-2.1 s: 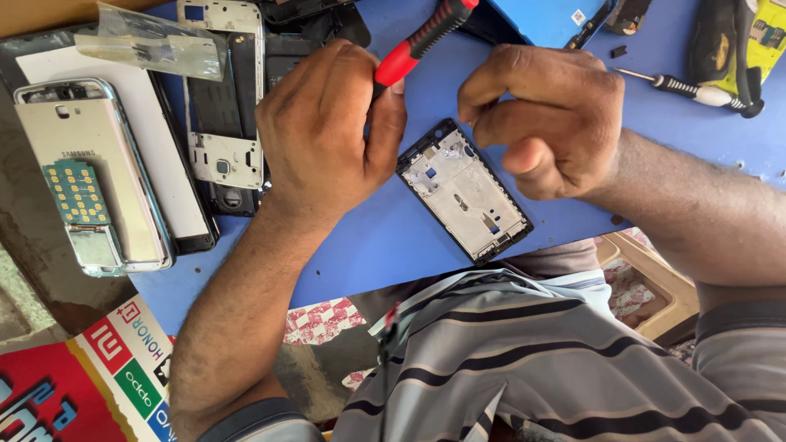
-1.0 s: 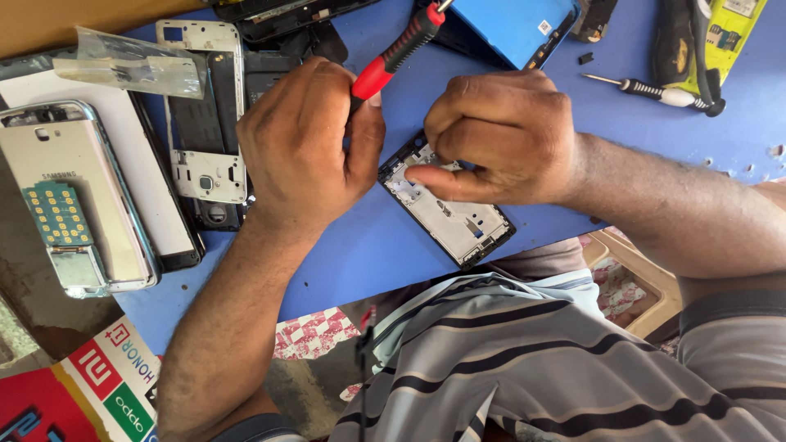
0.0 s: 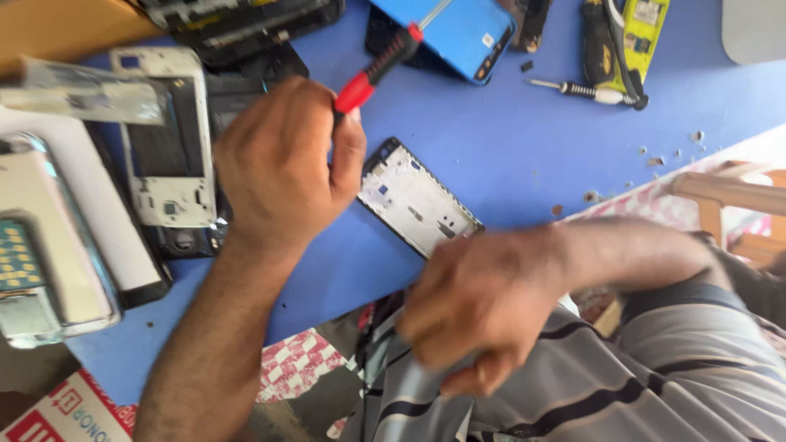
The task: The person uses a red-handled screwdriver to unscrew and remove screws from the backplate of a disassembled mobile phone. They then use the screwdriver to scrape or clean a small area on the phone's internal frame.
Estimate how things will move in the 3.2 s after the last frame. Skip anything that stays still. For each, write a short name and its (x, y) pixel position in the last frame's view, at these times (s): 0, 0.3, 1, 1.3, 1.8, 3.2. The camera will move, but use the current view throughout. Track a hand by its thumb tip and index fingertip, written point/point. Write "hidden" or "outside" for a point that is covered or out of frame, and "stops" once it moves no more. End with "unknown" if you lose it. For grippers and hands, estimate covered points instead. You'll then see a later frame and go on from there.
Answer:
red and black screwdriver: (356, 92) (347, 137) (353, 98) (355, 85) (359, 63) (414, 116)
left hand: (354, 101)/(327, 117) (336, 120)/(330, 127) (348, 135)/(343, 152) (382, 133)/(365, 141) (360, 124)/(334, 125) (416, 138)/(377, 118)
right hand: (442, 378)/(458, 337) (500, 262)/(483, 240) (522, 170)/(519, 151) (526, 161)/(526, 140) (533, 185)/(526, 175) (510, 163)/(506, 135)

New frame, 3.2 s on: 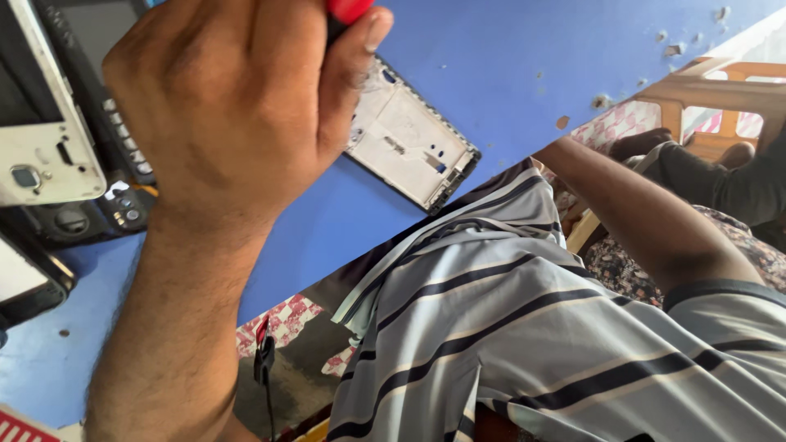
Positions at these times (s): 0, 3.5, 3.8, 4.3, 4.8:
red and black screwdriver: (350, 7) hidden hidden hidden (271, 67)
right hand: (464, 82)/(456, 46) (453, 110)/(456, 78) (474, 183)/(478, 130) (484, 143)/(518, 50) (430, 172)/(423, 63)

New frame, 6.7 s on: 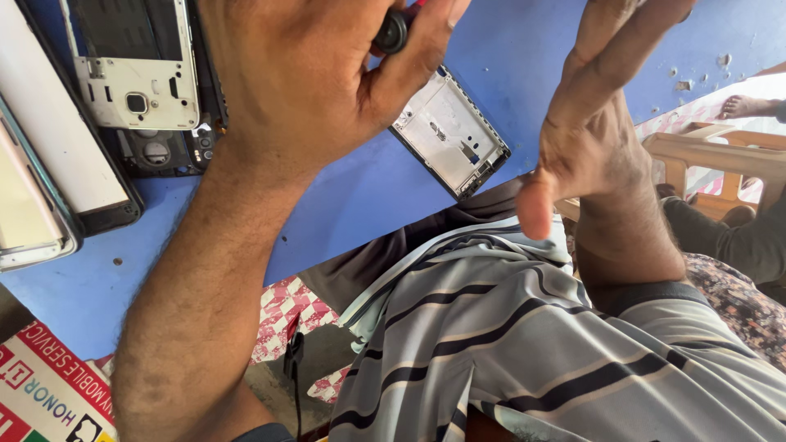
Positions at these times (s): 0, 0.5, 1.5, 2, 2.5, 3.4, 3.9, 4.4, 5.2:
red and black screwdriver: (405, 16) (390, 11) (445, 68) (563, 63) (552, 67) (557, 76) (555, 78) (550, 75) (547, 73)
left hand: (427, 18)/(413, 8) outside/(400, 1) (495, 121)/(404, 64) (485, 71)/(429, 64) (438, 98)/(424, 47) (424, 60)/(416, 51) (423, 59)/(413, 56) (424, 61)/(412, 54) (428, 69)/(417, 49)
right hand: (542, 223)/outside (488, 157)/outside (481, 97)/(580, 10) (510, 105)/outside (498, 101)/(504, 93) (488, 104)/(494, 111) (489, 104)/(497, 112) (488, 108)/(488, 111) (487, 107)/(499, 105)

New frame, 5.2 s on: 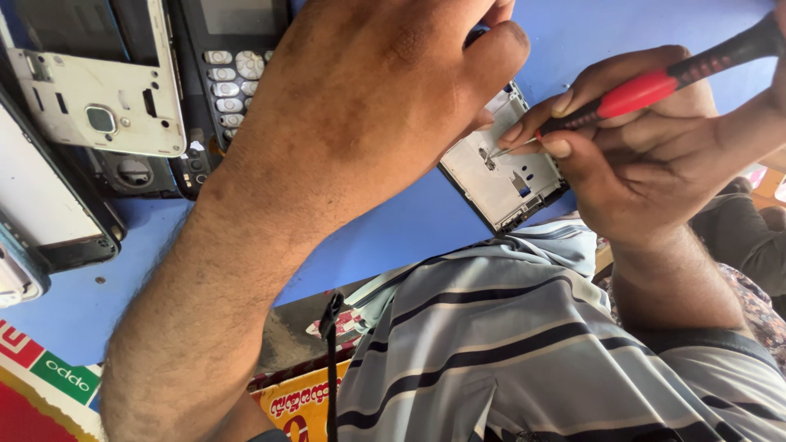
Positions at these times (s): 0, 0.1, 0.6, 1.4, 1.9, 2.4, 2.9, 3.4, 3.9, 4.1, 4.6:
left hand: (478, 78)/(468, 52) (475, 82)/(468, 52) (472, 70)/(467, 45) (468, 79)/(462, 46) (467, 87)/(464, 47) (457, 69)/(462, 44) (455, 69)/(460, 43) (450, 63)/(458, 38) (457, 65)/(462, 39) (450, 63)/(456, 42) (453, 62)/(455, 44)
right hand: (544, 127)/(560, 124) (543, 125)/(561, 119) (538, 124)/(554, 121) (533, 125)/(554, 132) (532, 129)/(545, 143) (539, 126)/(561, 129) (533, 140)/(547, 157) (527, 140)/(543, 154) (527, 141)/(543, 138) stops

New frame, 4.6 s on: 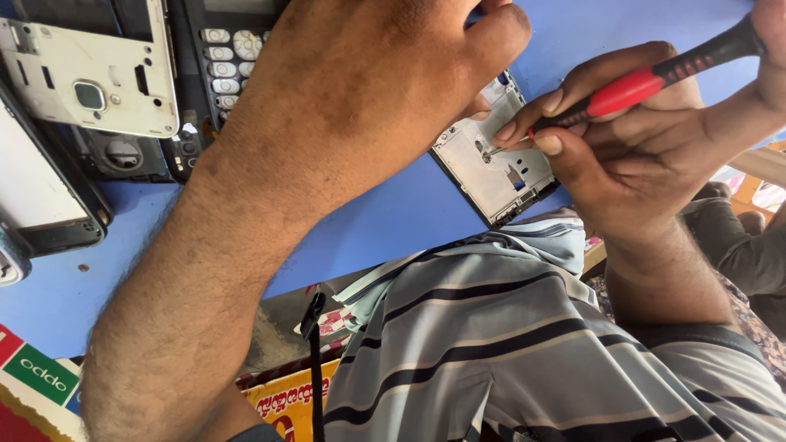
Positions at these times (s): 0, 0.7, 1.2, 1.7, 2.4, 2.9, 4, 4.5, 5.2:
left hand: (460, 48)/(462, 29) (459, 57)/(455, 46) (463, 61)/(453, 44) (457, 54)/(456, 44) (453, 45)/(450, 42) (460, 44)/(457, 47) (456, 46)/(451, 43) stops
right hand: (529, 134)/(549, 127) (534, 126)/(548, 146) (532, 126)/(554, 152) (532, 127)/(550, 151) (534, 122)/(592, 86) (543, 117)/(577, 87) (537, 120)/(559, 113) (531, 131)/(561, 107) (527, 122)/(552, 116)

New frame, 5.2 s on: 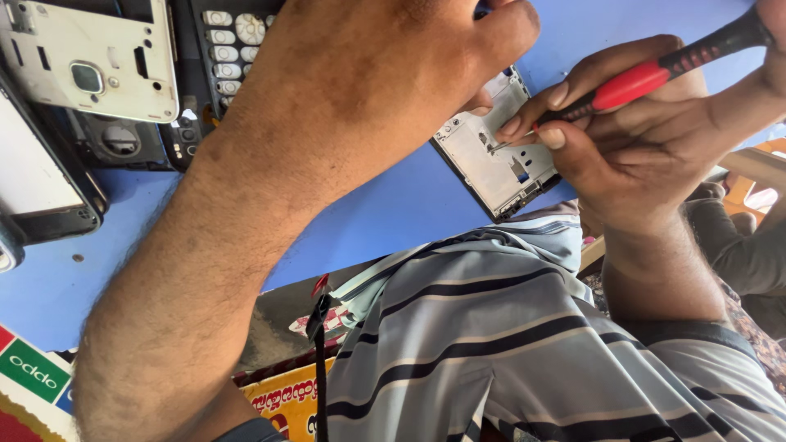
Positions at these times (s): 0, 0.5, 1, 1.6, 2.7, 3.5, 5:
red and black screwdriver: (630, 85) (638, 80) (637, 84) (652, 81) (641, 89) (639, 88) (634, 84)
left hand: (461, 49)/(460, 34) (466, 59)/(462, 39) (467, 58)/(462, 41) (482, 137)/(471, 40) (458, 151)/(485, 68) (454, 153)/(482, 69) (460, 143)/(488, 59)
right hand: (536, 118)/(561, 112) (543, 111)/(559, 105) (542, 114)/(571, 106) (549, 113)/(555, 115) (548, 116)/(545, 126) (544, 113)/(540, 122) (540, 114)/(546, 116)

